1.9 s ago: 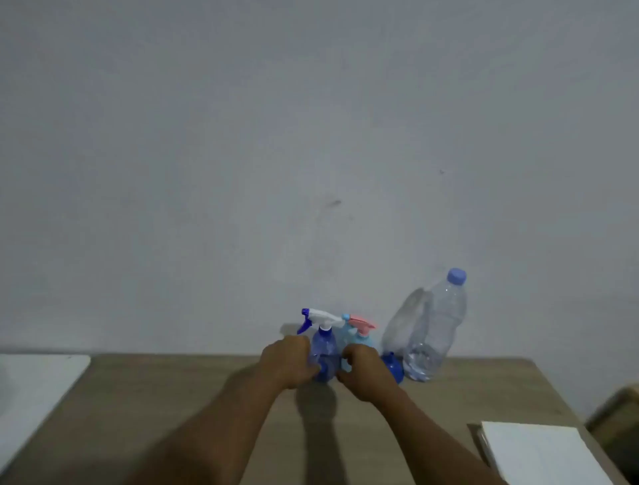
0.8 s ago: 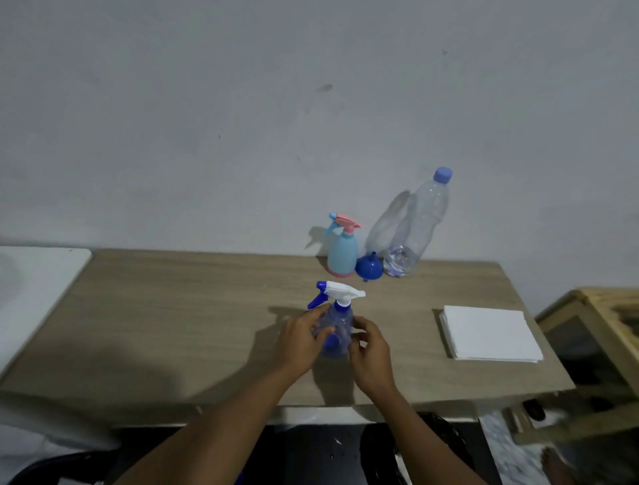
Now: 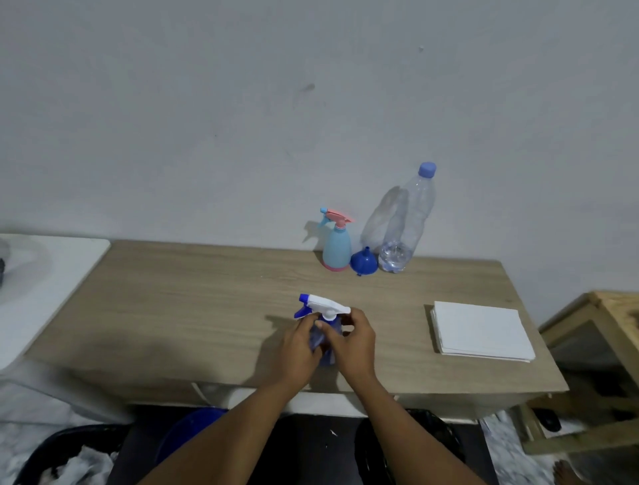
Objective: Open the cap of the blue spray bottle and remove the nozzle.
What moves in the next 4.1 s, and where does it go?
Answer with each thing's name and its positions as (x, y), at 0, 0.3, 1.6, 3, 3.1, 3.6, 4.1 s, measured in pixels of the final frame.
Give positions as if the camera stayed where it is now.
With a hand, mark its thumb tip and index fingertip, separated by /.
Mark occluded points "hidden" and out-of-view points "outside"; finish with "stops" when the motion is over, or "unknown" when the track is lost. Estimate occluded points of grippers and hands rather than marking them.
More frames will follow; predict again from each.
white and blue spray nozzle with tube: (323, 305) (323, 308) (324, 308) (340, 248) (361, 222) (356, 300) (354, 302)
left hand: (315, 347)/(321, 322) (316, 344)/(322, 321) (316, 342)/(322, 325) (325, 343)/(320, 317) stops
right hand: (322, 321)/(333, 311) (325, 321)/(328, 312) (319, 322)/(332, 309) (343, 266)/(344, 260) (364, 242)/(364, 241) (360, 307)/(362, 317) (370, 288)/(376, 294)

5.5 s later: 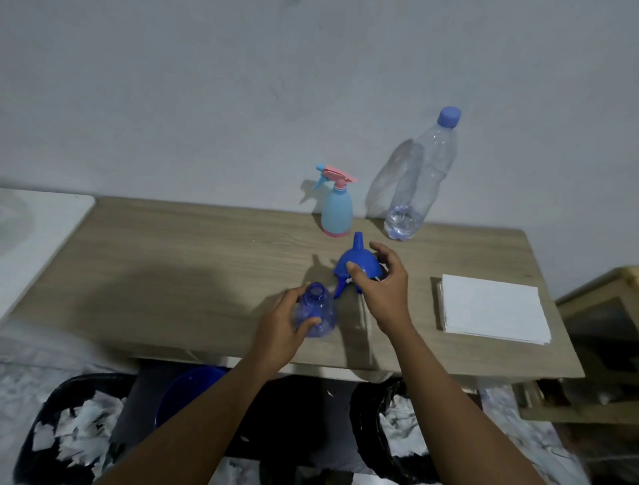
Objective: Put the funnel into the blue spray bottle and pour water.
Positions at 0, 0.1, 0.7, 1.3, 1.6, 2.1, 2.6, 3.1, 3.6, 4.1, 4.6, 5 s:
blue funnel: (358, 263) (351, 271) (332, 273) (307, 280) (320, 284) stops
large clear plastic water bottle: (422, 178) (422, 178) (422, 178) (422, 178) (422, 178) (422, 178) (425, 191) (433, 260) (431, 281) (428, 283) stops
light blue bottle cap: (449, 117) (449, 117) (449, 117) (449, 117) (449, 117) (449, 117) (450, 135) (476, 194) (472, 227) (479, 229) stops
left hand: (317, 320)/(310, 288) (316, 321)/(308, 289) (316, 319)/(307, 290) (314, 317)/(306, 298) (305, 330)/(287, 278) (398, 161)/(379, 139) (438, 173)/(417, 145) (463, 235)/(431, 207) (471, 274)/(440, 219) (463, 270)/(444, 224) (465, 272)/(444, 223) (462, 271)/(439, 223)
right hand: (349, 265)/(369, 247) (344, 270)/(367, 257) (307, 285)/(330, 233) (282, 305)/(306, 240) (333, 253)/(349, 226) (441, 177)/(464, 161) (443, 200)/(457, 166) (466, 270)/(484, 225) (490, 268)/(480, 237) (457, 228)/(466, 217) (463, 227)/(466, 217) (457, 225)/(466, 216)

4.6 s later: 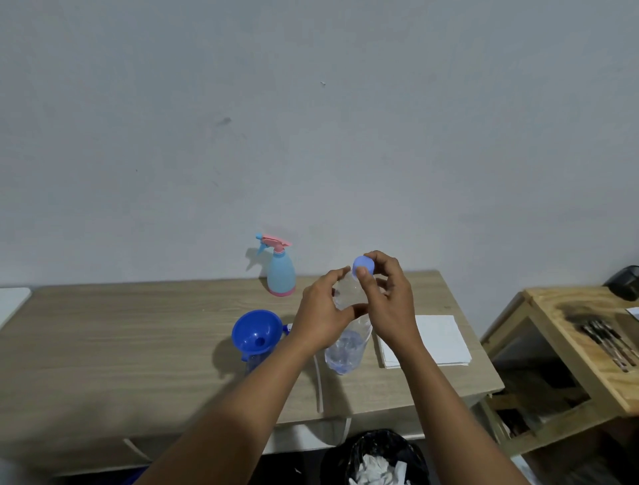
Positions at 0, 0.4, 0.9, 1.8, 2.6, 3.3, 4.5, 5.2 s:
large clear plastic water bottle: (350, 319) (350, 319) (352, 318) (353, 316) (339, 303) (343, 369) (361, 356) (364, 355)
light blue bottle cap: (363, 265) (361, 264) (387, 258) hidden (364, 380) stops
left hand: (370, 301)/(351, 267) (368, 301)/(348, 267) (371, 304)/(349, 267) (369, 305)/(346, 267) (288, 332)/(246, 283) (275, 348)/(231, 307) (272, 348)/(246, 314) (272, 347)/(247, 313)
right hand: (359, 267)/(361, 259) (355, 266)/(361, 259) (381, 258)/(388, 250) (358, 362)/(376, 340) (318, 306)/(361, 248) (295, 362)/(286, 287) (320, 366)/(288, 303) (321, 366)/(290, 299)

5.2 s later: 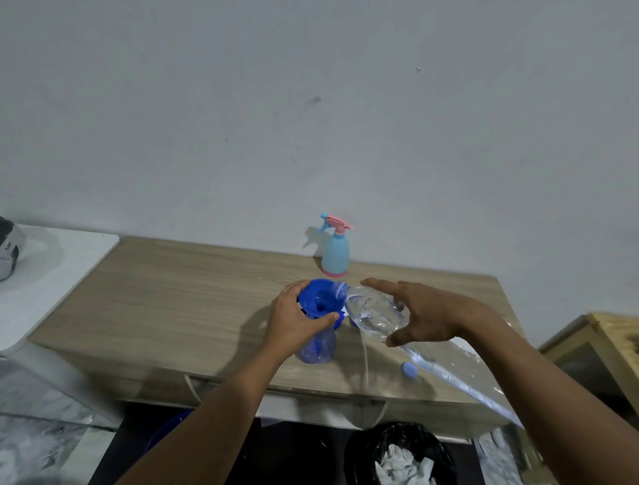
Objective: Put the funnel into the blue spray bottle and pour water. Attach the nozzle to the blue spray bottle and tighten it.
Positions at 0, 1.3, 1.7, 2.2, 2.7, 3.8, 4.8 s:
translucent blue spray bottle body: (318, 344) (318, 344) (319, 342) (319, 337) (287, 324) stops
white and blue spray nozzle with tube: (341, 318) (341, 318) (341, 318) (341, 318) (341, 318) (342, 307) (295, 212)
blue funnel: (321, 299) (326, 296) (324, 294) (327, 285) (333, 317) (284, 342) (284, 342)
large clear plastic water bottle: (426, 340) (412, 285) stops
left hand: (337, 317)/(317, 282) (340, 318)/(317, 282) (326, 332)/(316, 308) (325, 327)/(316, 313) (291, 321)/(282, 302) stops
right hand: (386, 341)/(362, 275) (400, 292)/(448, 267) (309, 325)/(337, 264) (310, 306)/(340, 259) (316, 333)/(339, 309) (352, 318)/(352, 305) (296, 230)/(304, 214)

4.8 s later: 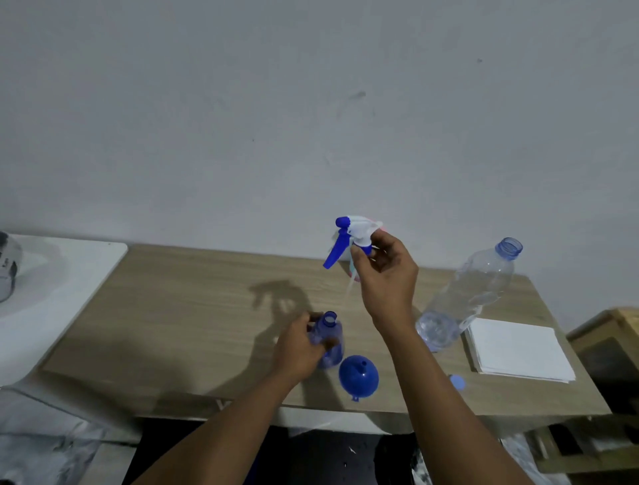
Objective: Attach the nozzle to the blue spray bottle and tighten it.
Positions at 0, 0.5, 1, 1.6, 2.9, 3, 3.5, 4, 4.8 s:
white and blue spray nozzle with tube: (356, 229) (339, 271) (318, 305) (324, 310) (334, 304) stops
left hand: (337, 342)/(324, 320) (337, 341)/(325, 321) (322, 337)/(325, 315) (323, 334)/(324, 325) (324, 342)/(322, 320) (321, 344)/(321, 322) (324, 338)/(326, 325) stops
right hand: (356, 249)/(369, 232) (338, 286)/(348, 273) (323, 323)/(331, 310) (329, 326)/(334, 314) (322, 326)/(329, 315) (316, 324)/(332, 316) (318, 325)/(328, 313) (319, 326)/(332, 310) (318, 322)/(333, 315)

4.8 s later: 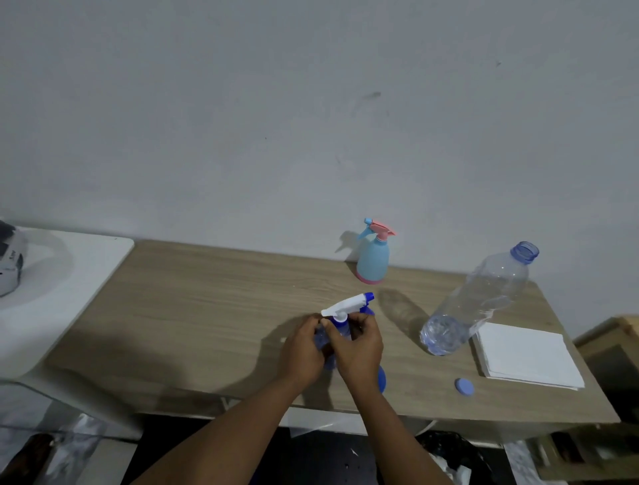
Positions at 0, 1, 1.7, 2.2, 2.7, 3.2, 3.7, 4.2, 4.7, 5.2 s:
translucent blue spray bottle body: (330, 345) (330, 343) (325, 354) (331, 351) (386, 434) (398, 465) (396, 445) (339, 287) (318, 250) (319, 250)
white and blue spray nozzle with tube: (347, 305) (347, 305) (348, 308) (371, 280) (362, 327) (368, 351) (389, 338) (347, 237) (320, 216) (319, 212)
left hand: (328, 337)/(332, 326) (330, 335)/(333, 325) (309, 364)/(284, 332) (292, 389)/(263, 346) (292, 391)/(263, 348) (293, 392)/(264, 348) (294, 391)/(263, 347) (303, 386)/(262, 325) (299, 386)/(266, 319) (301, 383)/(265, 317)
right hand: (328, 323)/(343, 315) (329, 322)/(334, 316) (330, 330)/(358, 311) (358, 290)/(350, 285) (359, 317)/(351, 338) (364, 339)/(352, 352) (384, 334)/(377, 338) (351, 248)/(351, 253) (330, 226)/(326, 224) (330, 231)/(342, 208)

